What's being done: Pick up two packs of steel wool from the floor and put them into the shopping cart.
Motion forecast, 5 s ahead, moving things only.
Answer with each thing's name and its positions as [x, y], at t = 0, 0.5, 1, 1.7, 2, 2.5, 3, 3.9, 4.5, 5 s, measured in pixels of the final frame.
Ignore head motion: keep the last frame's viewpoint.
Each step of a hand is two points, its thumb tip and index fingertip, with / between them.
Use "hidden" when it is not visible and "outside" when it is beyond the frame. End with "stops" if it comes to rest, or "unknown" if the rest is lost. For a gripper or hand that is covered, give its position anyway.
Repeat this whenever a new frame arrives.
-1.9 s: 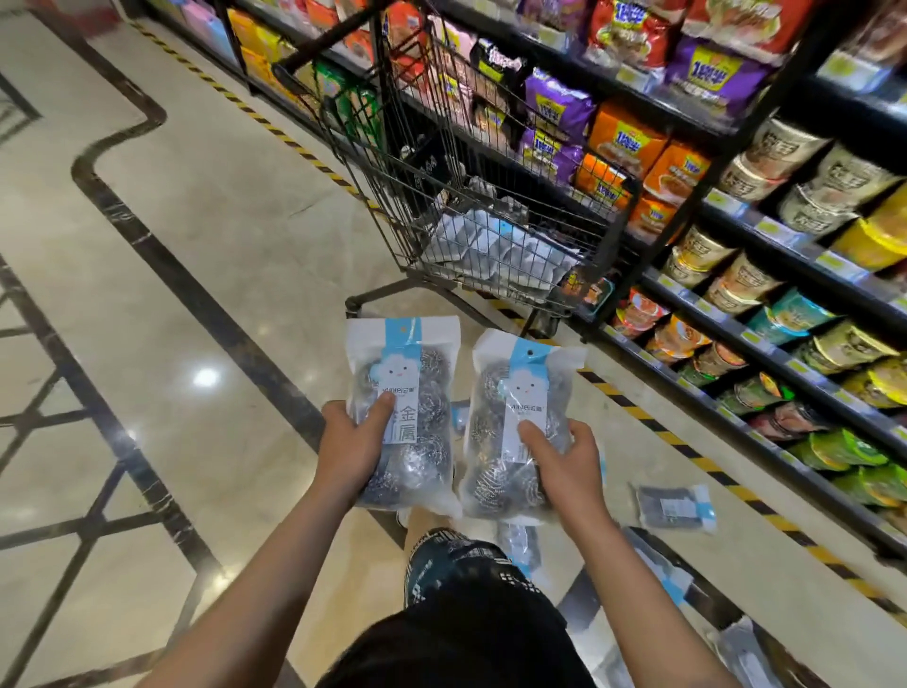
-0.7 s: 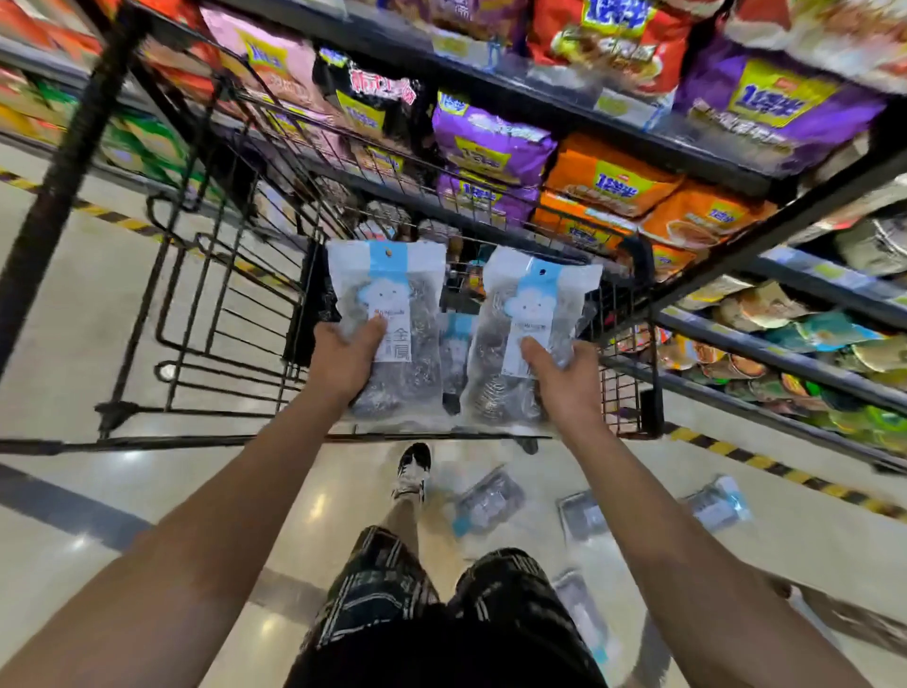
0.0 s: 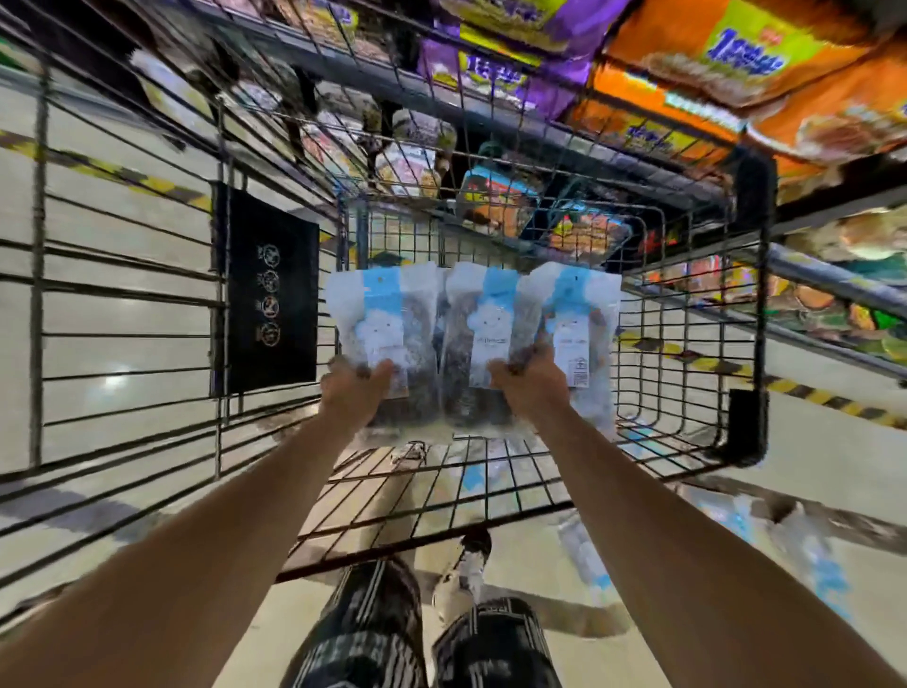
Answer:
steel wool pack with blue label: [385, 348] [374, 373] [395, 576] hidden hidden hidden hidden hidden hidden hidden
left hand: [391, 364]/[361, 377] [397, 354]/[360, 332] [565, 366]/[510, 257] outside outside outside outside outside outside [795, 649]/[793, 625]
right hand: [493, 365]/[526, 353] [551, 367]/[575, 352] [725, 445]/[749, 353] outside outside outside outside outside outside [868, 670]/[871, 657]

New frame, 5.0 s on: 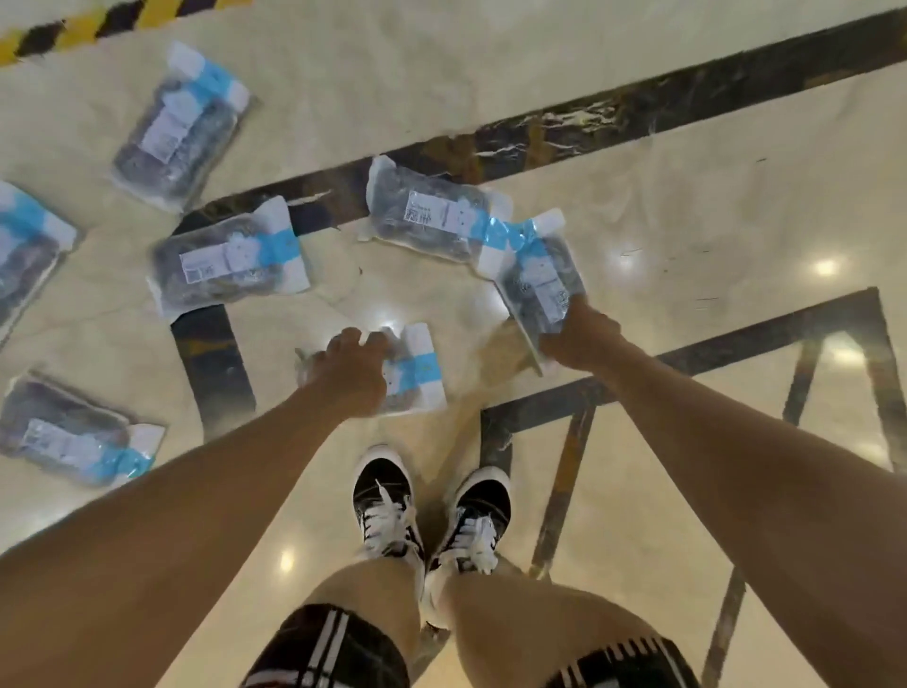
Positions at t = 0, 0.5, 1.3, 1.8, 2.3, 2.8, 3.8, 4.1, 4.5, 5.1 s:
left hand: [375, 377]/[378, 339] [373, 386]/[363, 359] unknown
right hand: [536, 330]/[566, 306] [527, 314]/[552, 314] unknown

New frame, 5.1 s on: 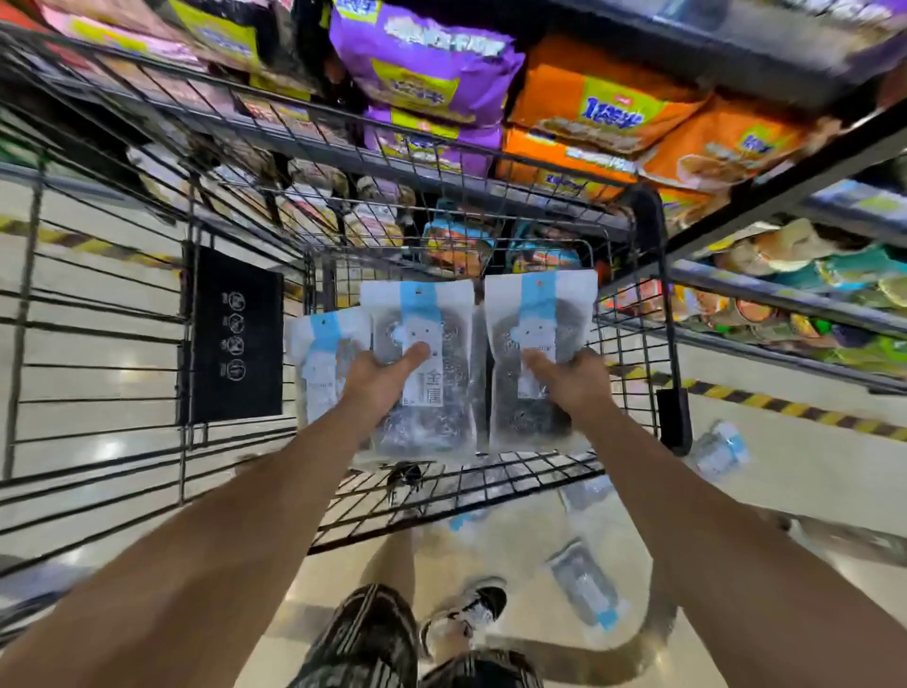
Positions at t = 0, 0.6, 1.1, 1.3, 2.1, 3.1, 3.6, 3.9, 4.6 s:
steel wool pack with blue label: [419, 369] [419, 388] [584, 679] [584, 679] hidden hidden hidden hidden hidden
steel wool pack with blue label: [539, 360] [530, 374] [632, 464] [632, 464] hidden hidden hidden hidden hidden
left hand: [423, 344]/[400, 360] [421, 387]/[382, 382] [597, 493]/[534, 423] outside/[727, 600] outside outside outside outside [752, 578]/[742, 545]
right hand: [525, 350]/[541, 362] [556, 379]/[588, 382] [774, 598]/[800, 520] outside outside outside outside outside [819, 583]/[806, 590]

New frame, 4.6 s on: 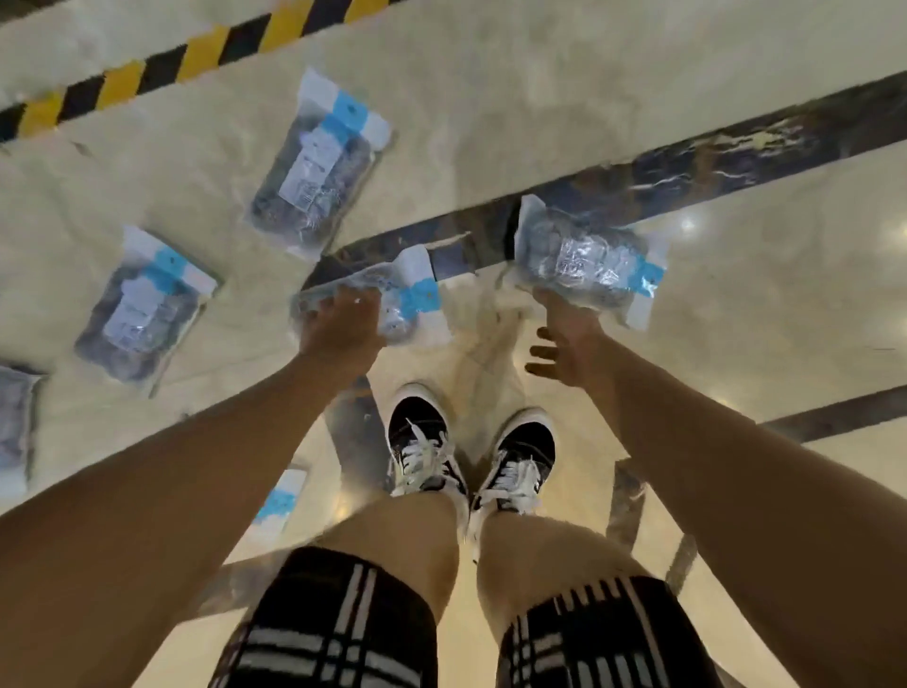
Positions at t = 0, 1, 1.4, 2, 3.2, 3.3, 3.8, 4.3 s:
steel wool pack with blue label: [371, 302] [377, 408] hidden hidden hidden hidden hidden hidden
steel wool pack with blue label: [588, 261] [710, 345] hidden hidden hidden hidden hidden hidden
left hand: [391, 344]/[371, 292] [358, 404]/[334, 381] unknown
right hand: [532, 285]/[533, 309] [766, 346]/[700, 355] unknown

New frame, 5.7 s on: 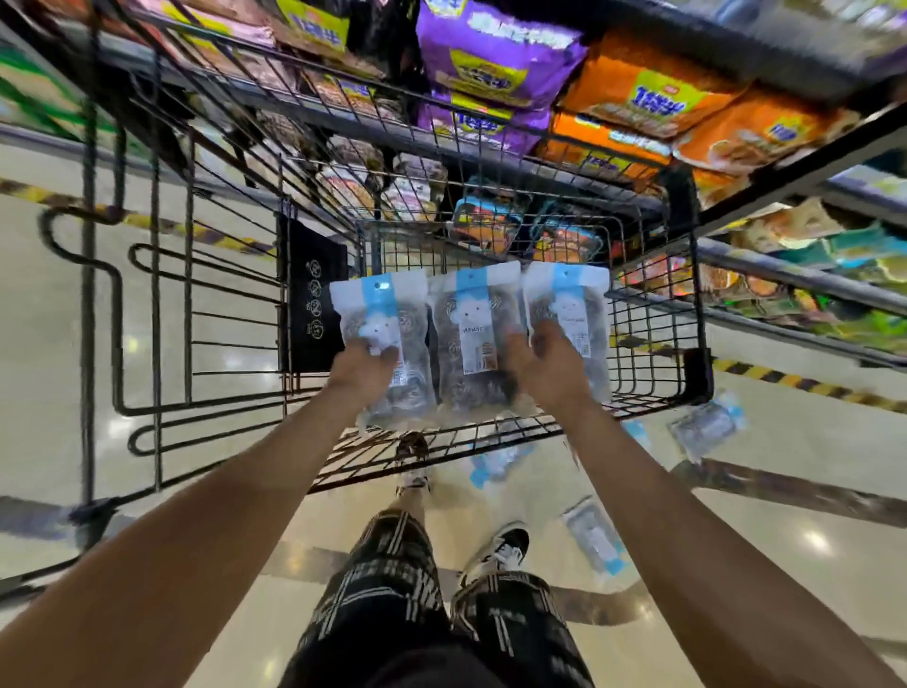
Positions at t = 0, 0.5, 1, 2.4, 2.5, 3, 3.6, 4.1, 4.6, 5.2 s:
steel wool pack with blue label: [385, 345] [376, 321] stops
steel wool pack with blue label: [476, 338] [502, 357] stops
steel wool pack with blue label: [633, 434] [633, 434] [633, 434] [633, 434] [633, 434] [633, 434] [601, 445] [640, 509] [783, 640] [763, 685]
steel wool pack with blue label: [595, 536] [595, 536] [595, 536] [595, 536] [595, 536] [595, 536] [591, 546] [680, 606] outside outside
left hand: [397, 348]/[374, 350] [574, 401]/[530, 367] outside/[774, 648] outside [878, 672]/[846, 619] [642, 512]/[631, 490] [599, 472]/[588, 452] [649, 539]/[631, 511] [840, 683]/[794, 661] outside/[760, 682]
right hand: [509, 332]/[525, 340] [698, 460]/[720, 414] outside outside outside [649, 585]/[636, 595] [603, 538]/[587, 546] [700, 609]/[701, 621] outside outside

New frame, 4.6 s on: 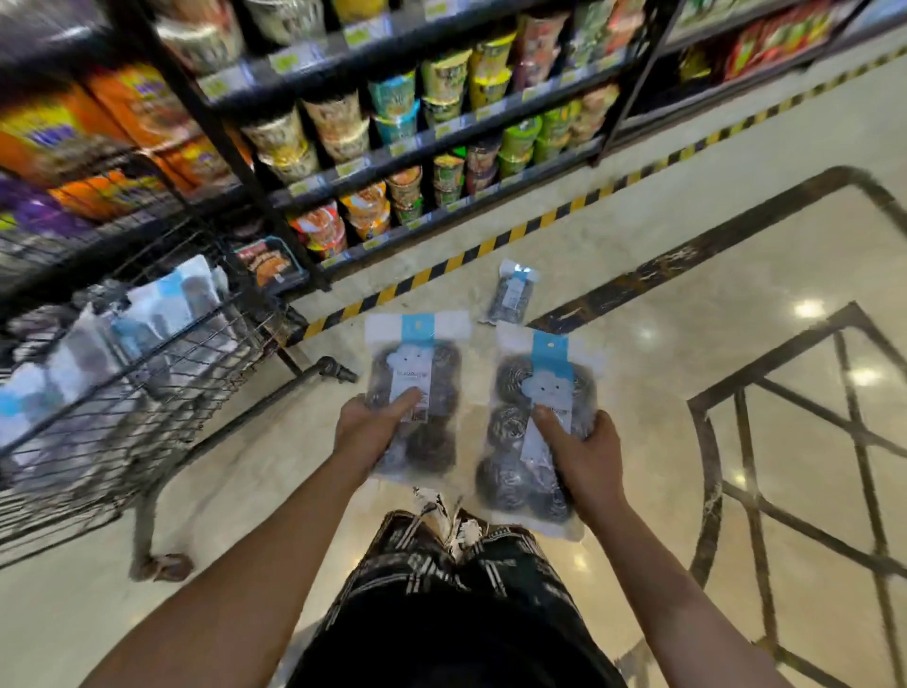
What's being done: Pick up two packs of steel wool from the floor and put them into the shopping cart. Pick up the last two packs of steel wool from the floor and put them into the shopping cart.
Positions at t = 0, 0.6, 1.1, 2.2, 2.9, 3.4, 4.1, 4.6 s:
steel wool pack with blue label: [414, 397] [203, 440] outside [22, 436] outside outside outside hidden
steel wool pack with blue label: [537, 426] [360, 385] [116, 354] [207, 318] [200, 306] stops
left hand: [416, 392]/[403, 405] [163, 437]/[156, 438] outside [11, 444]/[17, 463] outside outside [330, 441]/[329, 401] [344, 384]/[336, 354]
right hand: [536, 411]/[559, 411] [308, 378]/[351, 354] outside/[28, 342] [135, 320]/[169, 296] outside [92, 421]/[164, 385] [469, 536]/[516, 501] [502, 412]/[529, 381]

